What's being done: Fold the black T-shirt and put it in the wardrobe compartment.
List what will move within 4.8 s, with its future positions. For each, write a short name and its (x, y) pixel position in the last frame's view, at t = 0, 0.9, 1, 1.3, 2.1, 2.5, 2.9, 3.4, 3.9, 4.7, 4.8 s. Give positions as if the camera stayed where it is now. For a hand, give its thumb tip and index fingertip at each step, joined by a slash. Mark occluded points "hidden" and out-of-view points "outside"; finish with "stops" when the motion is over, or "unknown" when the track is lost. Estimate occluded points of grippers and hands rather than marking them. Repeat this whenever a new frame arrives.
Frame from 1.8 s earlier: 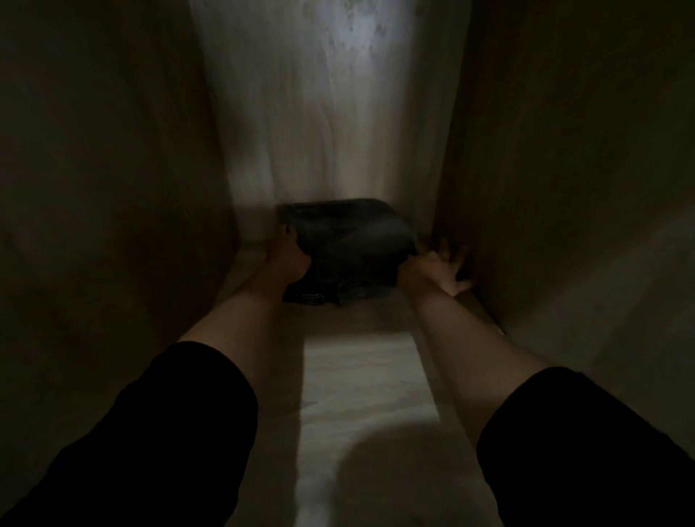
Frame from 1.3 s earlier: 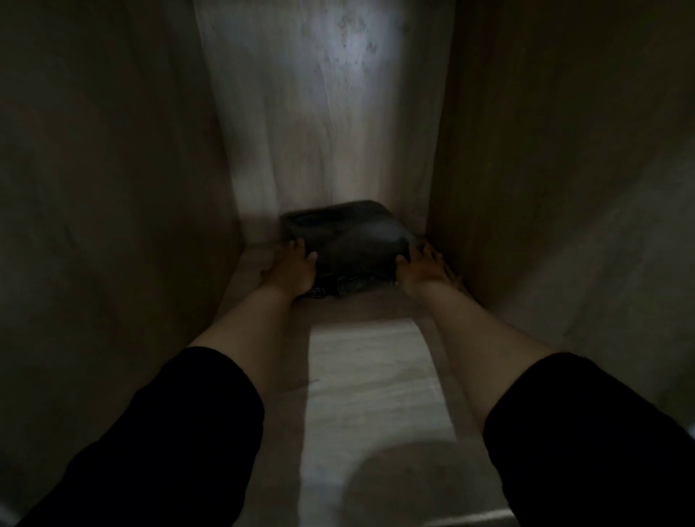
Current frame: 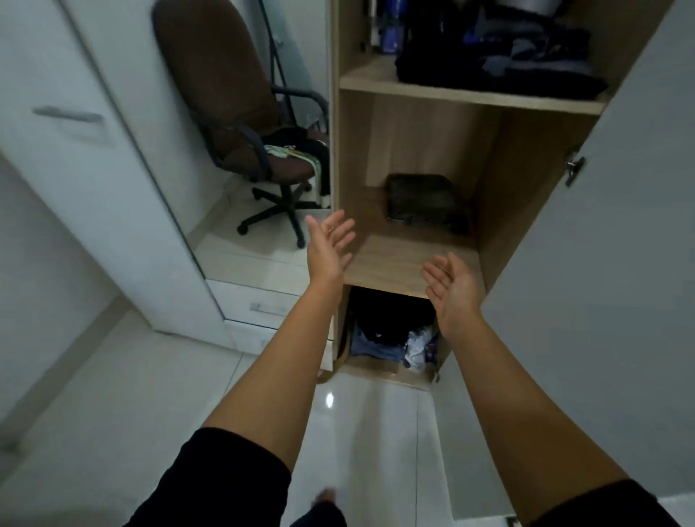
right hand: (446, 255)/(430, 258) outside outside outside outside outside outside unknown

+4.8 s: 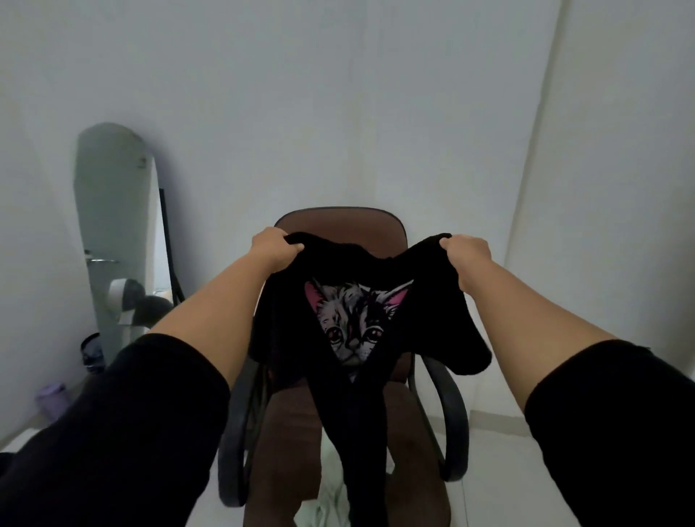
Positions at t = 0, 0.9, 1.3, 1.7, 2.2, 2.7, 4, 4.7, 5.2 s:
black T-shirt with cat print: (356, 353) (348, 343) (330, 351) (328, 348) (332, 355) (342, 354) (347, 357) (364, 361) (351, 357)
left hand: (302, 240)/(292, 249) (314, 216)/(333, 221) (314, 237)/(326, 224) (269, 229)/(269, 229) (259, 226)/(240, 232) (265, 220)/(241, 220) (353, 216)/(354, 198) (327, 235)/(327, 243) (331, 214)/(331, 221)
right hand: (442, 244)/(444, 245) (406, 221)/(396, 198) (418, 244)/(393, 229) (419, 236)/(432, 249) (430, 244)/(451, 245) (467, 224)/(466, 229) (359, 229)/(379, 228) (382, 229)/(401, 226) (387, 238)/(405, 231)

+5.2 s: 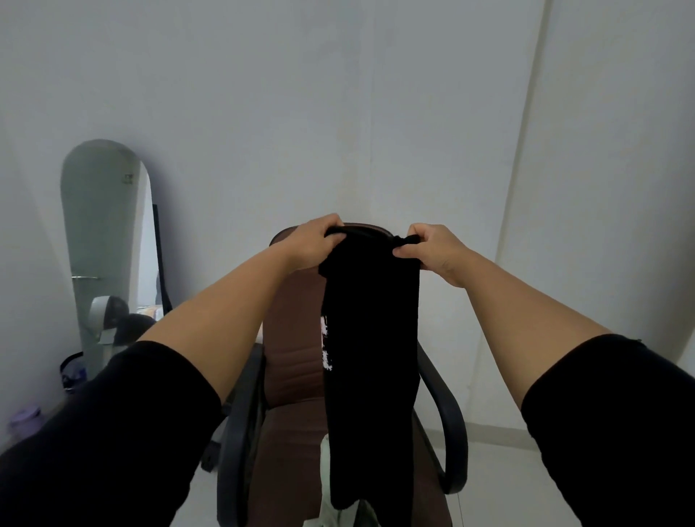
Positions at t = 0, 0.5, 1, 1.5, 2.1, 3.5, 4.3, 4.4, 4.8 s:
black T-shirt with cat print: (371, 367) (344, 373) (355, 356) (362, 314) (357, 514) (351, 472) (352, 484) (352, 482) (360, 446)
left hand: (342, 232)/(341, 239) (325, 269)/(316, 261) (334, 254)/(332, 251) (341, 273)/(336, 272) outside (332, 417)/(324, 418) (327, 488)/(317, 500) (332, 483)/(323, 496) (357, 422)/(361, 428)
right hand: (394, 254)/(412, 248) (385, 244)/(391, 228) (392, 242)/(393, 238) (394, 255)/(395, 252) outside (368, 414)/(377, 419) (373, 478)/(386, 475) (374, 478)/(392, 480) (395, 446)/(404, 482)

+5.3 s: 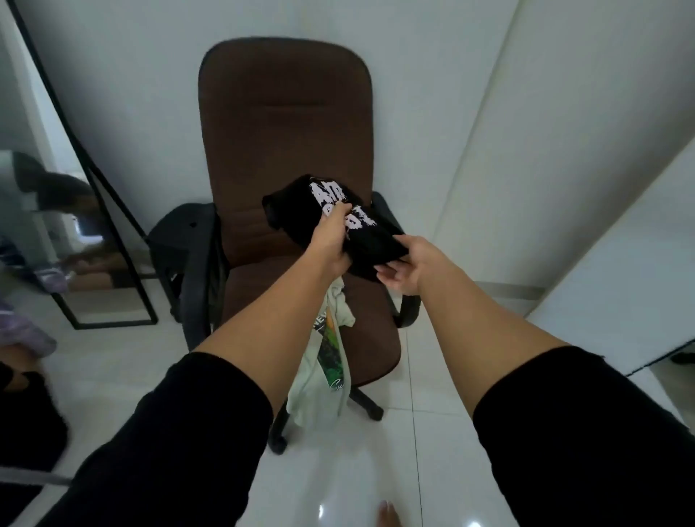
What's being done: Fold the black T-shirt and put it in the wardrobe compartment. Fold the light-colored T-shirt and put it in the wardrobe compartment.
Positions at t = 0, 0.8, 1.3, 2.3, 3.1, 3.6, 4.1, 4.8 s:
black T-shirt with cat print: (337, 223) outside outside outside outside outside outside hidden
left hand: (354, 208)/(359, 207) outside outside outside outside outside outside (329, 295)/(354, 297)
right hand: (389, 236)/(381, 249) outside unknown

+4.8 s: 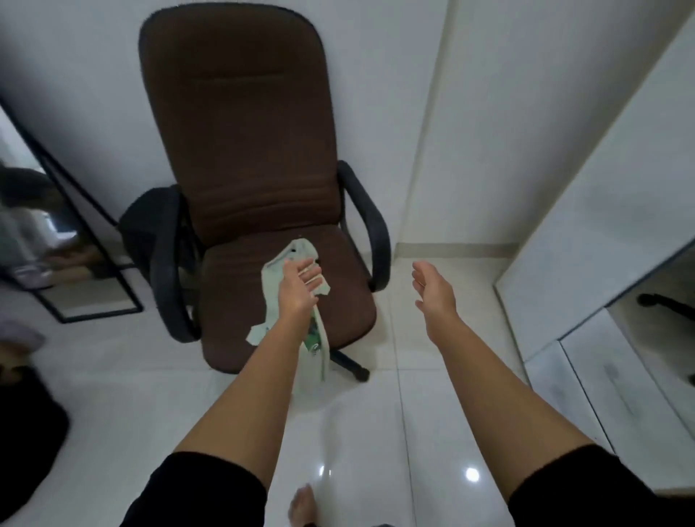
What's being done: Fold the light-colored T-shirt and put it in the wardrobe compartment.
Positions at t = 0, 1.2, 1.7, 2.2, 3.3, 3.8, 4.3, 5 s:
pale green Nevada T-shirt: (299, 321) (300, 313) (301, 318) (279, 279) (248, 191) (261, 184) (233, 186) (208, 188)
left hand: (289, 260)/(317, 261) (273, 269)/(268, 270) (271, 269)/(263, 270) (236, 231)/(227, 236) (185, 45)/(160, 21) (173, 83)/(172, 49) (47, 39)/(66, 46) outside
right hand: (418, 264)/(410, 267) (303, 244)/(307, 240) (307, 252)/(309, 252) (307, 213)/(309, 214) (267, 36)/(261, 53) (310, 41)/(310, 33) (345, 23)/(315, 36) (332, 48)/(325, 38)

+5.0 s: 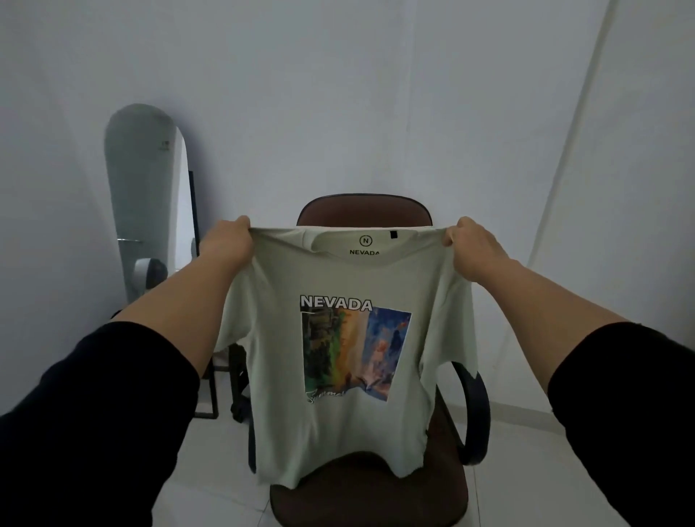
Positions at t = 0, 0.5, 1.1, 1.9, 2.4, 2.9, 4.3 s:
pale green Nevada T-shirt: (350, 348) (345, 356) (376, 349) (371, 359) (362, 360) (386, 346) (377, 344)
left hand: (233, 234)/(238, 231) (234, 241)/(238, 240) (290, 231)/(289, 225) (323, 230)/(326, 238) (389, 197)/(394, 210) (376, 236)/(363, 233) (367, 234)/(334, 234)
right hand: (459, 249)/(452, 240) (457, 249)/(433, 248) (446, 218)/(463, 232) (424, 226)/(429, 233) (404, 197)/(384, 212) (400, 220)/(416, 213) (436, 219)/(443, 218)

